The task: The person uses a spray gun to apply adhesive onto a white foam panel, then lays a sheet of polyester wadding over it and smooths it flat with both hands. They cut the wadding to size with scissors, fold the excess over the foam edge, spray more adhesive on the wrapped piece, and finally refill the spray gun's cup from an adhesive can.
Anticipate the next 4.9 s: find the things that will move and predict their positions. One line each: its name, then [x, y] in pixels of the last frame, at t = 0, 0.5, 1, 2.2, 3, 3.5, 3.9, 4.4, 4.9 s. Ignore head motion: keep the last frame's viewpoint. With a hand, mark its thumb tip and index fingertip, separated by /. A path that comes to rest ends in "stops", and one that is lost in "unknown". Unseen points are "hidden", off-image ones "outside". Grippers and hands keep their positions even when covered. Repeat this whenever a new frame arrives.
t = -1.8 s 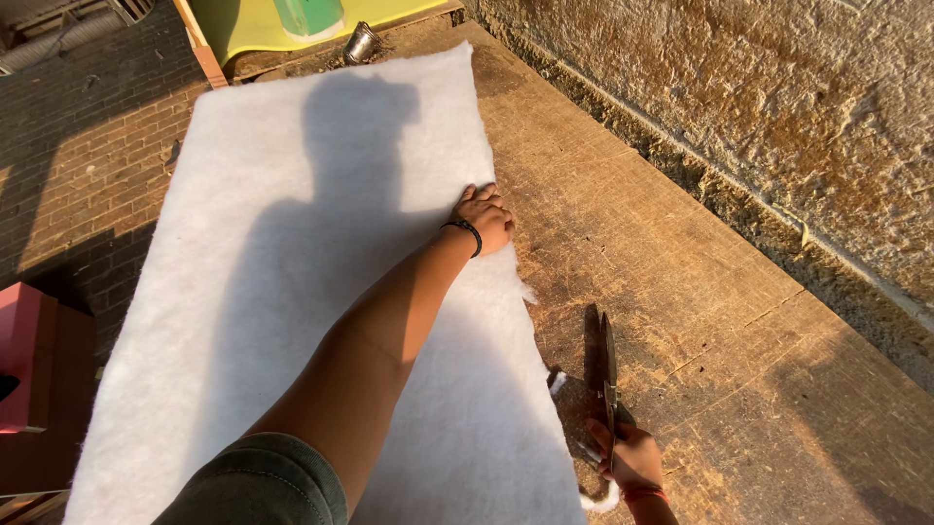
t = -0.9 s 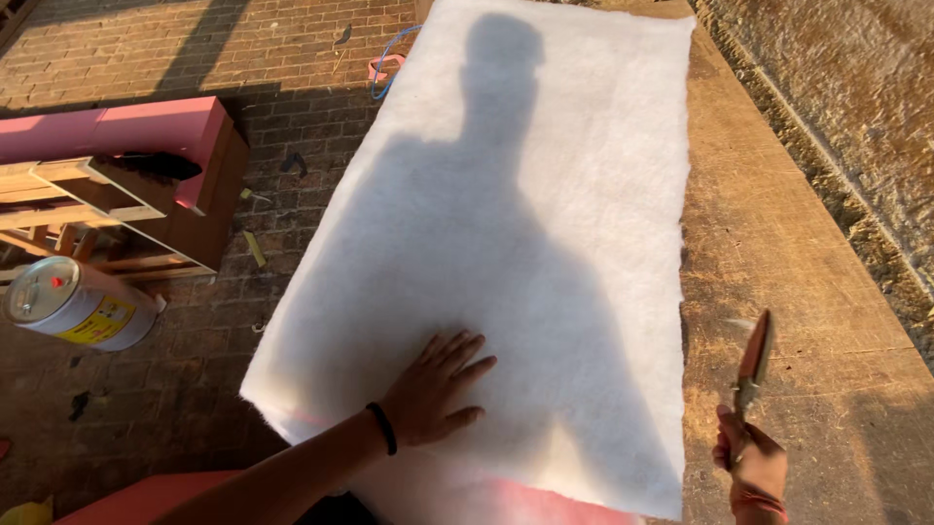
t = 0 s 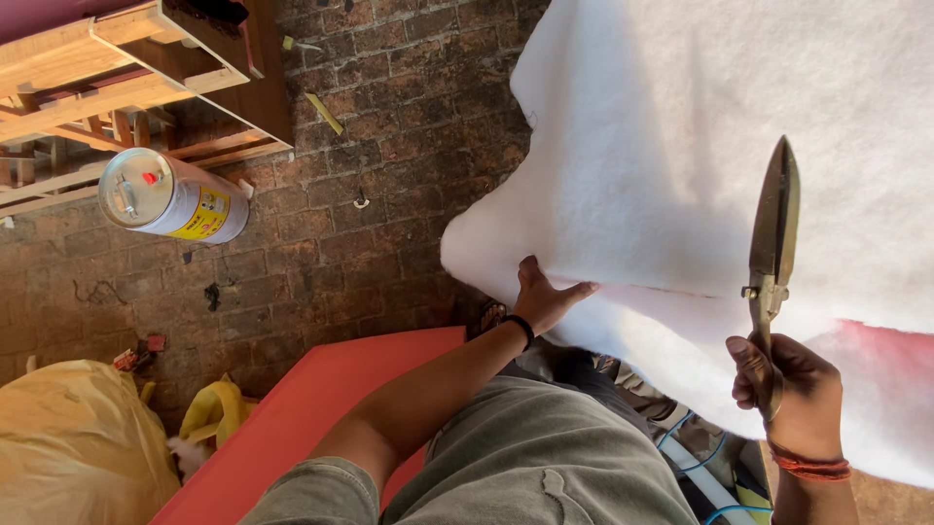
large metal scissors: [768, 284] [775, 287] [843, 345] [720, 280] [883, 344] outside outside outside outside
white polyester wadding sheet: [700, 204] [790, 158] [768, 209] [763, 135] [784, 164] [842, 119] [789, 76] outside outside
left hand: [590, 289]/[533, 262] [538, 299]/[509, 265] [609, 304]/[580, 296] [577, 294]/[577, 288] [584, 296]/[578, 305] [653, 228]/[661, 246] [505, 179]/[525, 193] [319, 0]/[349, 14] outside
right hand: [738, 343]/[737, 357] [740, 338]/[736, 357] [793, 389]/[786, 406] [688, 363]/[741, 318] [848, 392]/[865, 395] outside outside outside outside

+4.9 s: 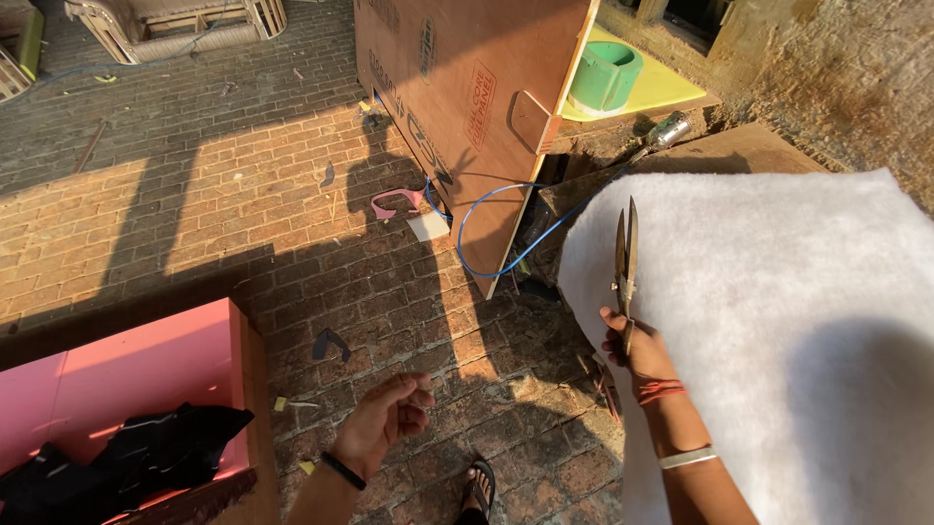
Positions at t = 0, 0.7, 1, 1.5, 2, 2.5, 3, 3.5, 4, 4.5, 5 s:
large metal scissors: [625, 284] [576, 192] [584, 175] [663, 217] [663, 228] [663, 228] [663, 228] [663, 228] [663, 228] [663, 228] hidden
metal spray gun with cup: [660, 136] [660, 136] [660, 136] [660, 136] [660, 136] [657, 146] [653, 138] [646, 158] stops
blue air hose: [489, 262] [489, 262] [489, 262] [489, 262] [533, 262] [483, 275] [474, 285] [524, 294] stops
left hand: [408, 380]/[425, 380] [445, 201]/[457, 208] [493, 158]/[502, 168] [541, 152]/[546, 164] [530, 165]/[535, 179] [478, 169]/[482, 183] [478, 166]/[482, 183] [483, 166]/[484, 182] [487, 224]/[486, 241] [490, 358]/[482, 376] [566, 395]/[568, 420]
right hand: [606, 313]/[605, 323] [558, 220]/[556, 235] [568, 198]/[563, 212] [638, 223]/[638, 232] [606, 221]/[613, 225] [606, 212]/[620, 214] [533, 221]/[560, 231] [498, 241]/[509, 253] [479, 331]/[487, 344] [428, 502]/[435, 508] outside

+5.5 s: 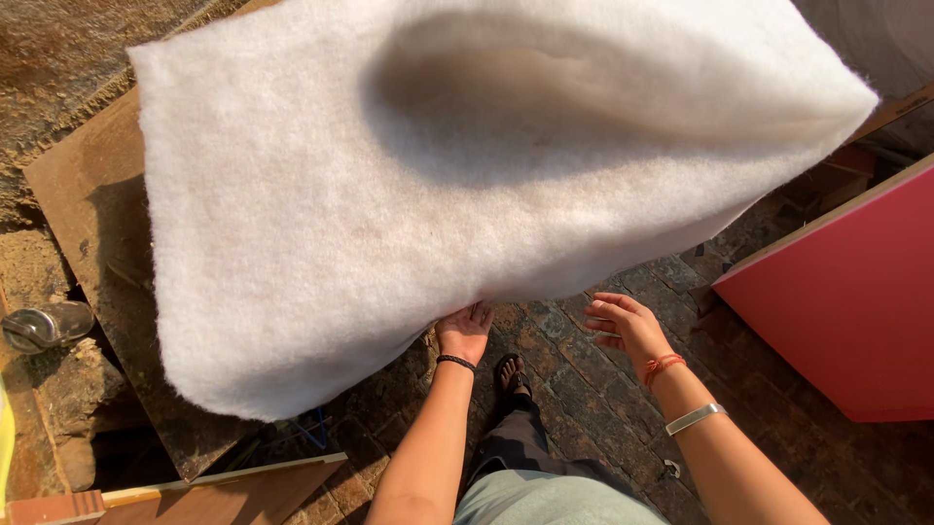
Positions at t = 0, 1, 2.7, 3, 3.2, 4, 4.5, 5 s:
white polyester wadding sheet: [452, 182] [464, 123] [270, 310] outside outside outside outside outside
foam-covered wooden frame panel: hidden [472, 165] [429, 206] [536, 384] [624, 459] outside outside hidden
left hand: [458, 292]/[470, 281] [444, 280]/[456, 269] [493, 441]/[339, 446] outside outside outside [667, 502]/[647, 505] [599, 483]/[593, 489]
right hand: [601, 304]/[594, 297] [626, 170]/[609, 170] unknown

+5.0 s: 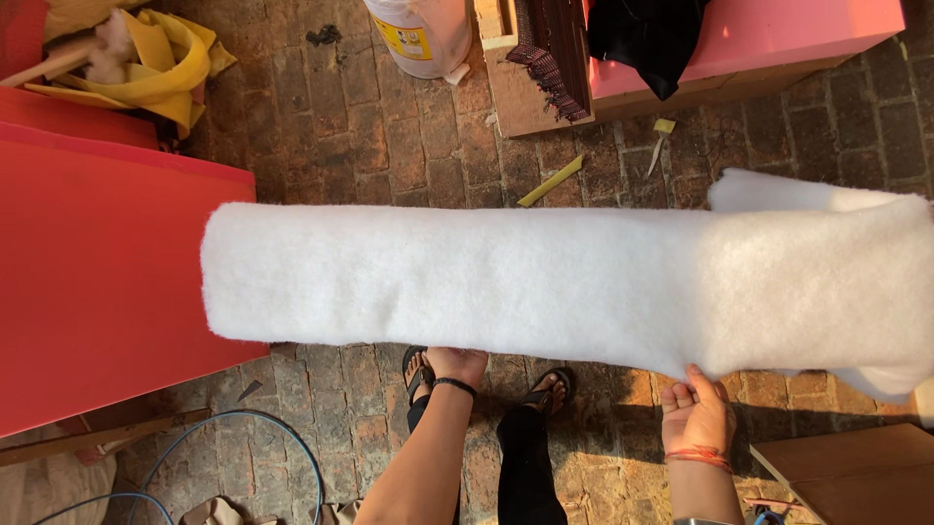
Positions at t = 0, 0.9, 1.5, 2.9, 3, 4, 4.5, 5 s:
white polyester wadding sheet: [569, 284] [548, 302] [564, 280] [631, 179] [840, 294] stops
left hand: [440, 328]/[453, 319] [425, 408]/[437, 384] [344, 236]/[348, 236] [377, 192]/[355, 215] [376, 214]/[370, 215] [238, 197]/[216, 161] [447, 419]/[470, 395] outside
right hand: [693, 368]/[701, 373] [622, 379]/[607, 387] outside [877, 178]/[898, 149] [793, 218]/[803, 187] [574, 270]/[608, 239] outside outside

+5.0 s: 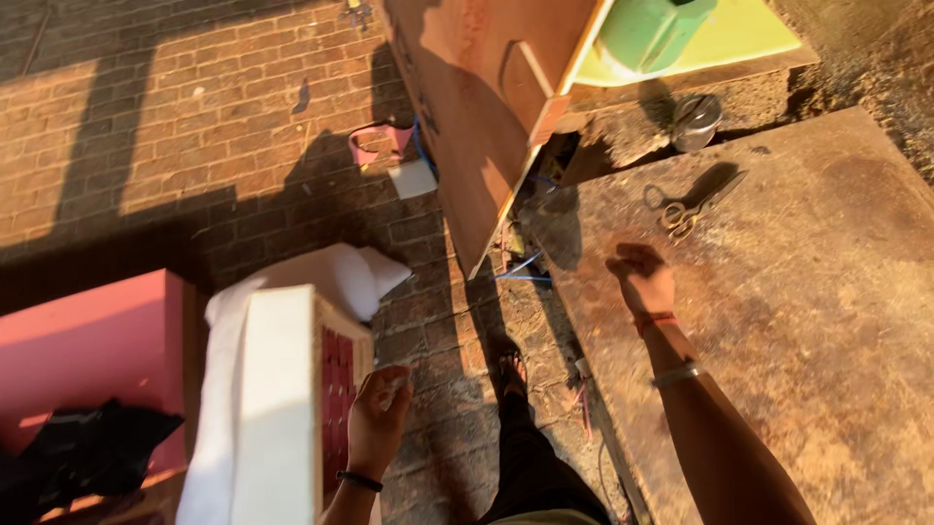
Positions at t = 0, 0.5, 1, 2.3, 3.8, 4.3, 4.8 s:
metal spray gun with cup: [696, 121] [681, 147] [705, 145] [275, 74] outside outside outside
blue air hose: [521, 271] [521, 271] [521, 271] hidden [349, 510] outside outside
left hand: [407, 383]/[406, 371] [517, 260]/[515, 255] [510, 275]/[509, 274] [450, 266]/[409, 245] outside outside outside
right hand: [611, 262]/[619, 248] [647, 174]/[704, 158] [667, 157]/[718, 150] [317, 173]/[309, 70] outside outside outside

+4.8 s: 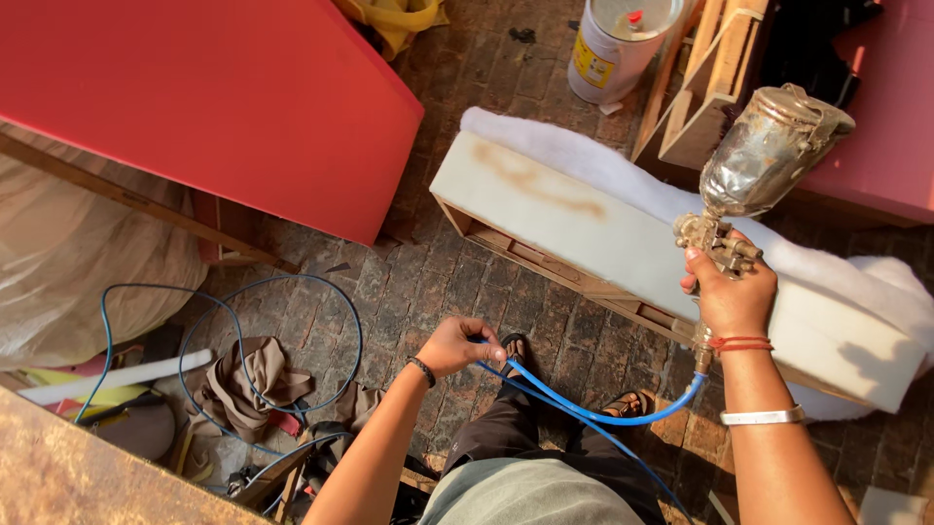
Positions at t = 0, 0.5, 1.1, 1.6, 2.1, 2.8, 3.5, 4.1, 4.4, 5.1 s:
metal spray gun with cup: [752, 175] [883, 281] outside outside outside outside outside outside outside [804, 388]
blue air hose: [591, 416] [628, 472] outside outside outside [640, 427] outside [747, 523] outside [682, 524]
left hand: [502, 355]/[495, 349] [577, 390]/[568, 368] [671, 467]/[660, 428] outside/[742, 517] outside [657, 263]/[640, 251] [706, 385]/[697, 369] outside outside outside/[915, 332]
right hand: [690, 249]/[703, 233] [793, 339]/[810, 319] outside outside outside outside outside outside outside [712, 443]/[737, 385]

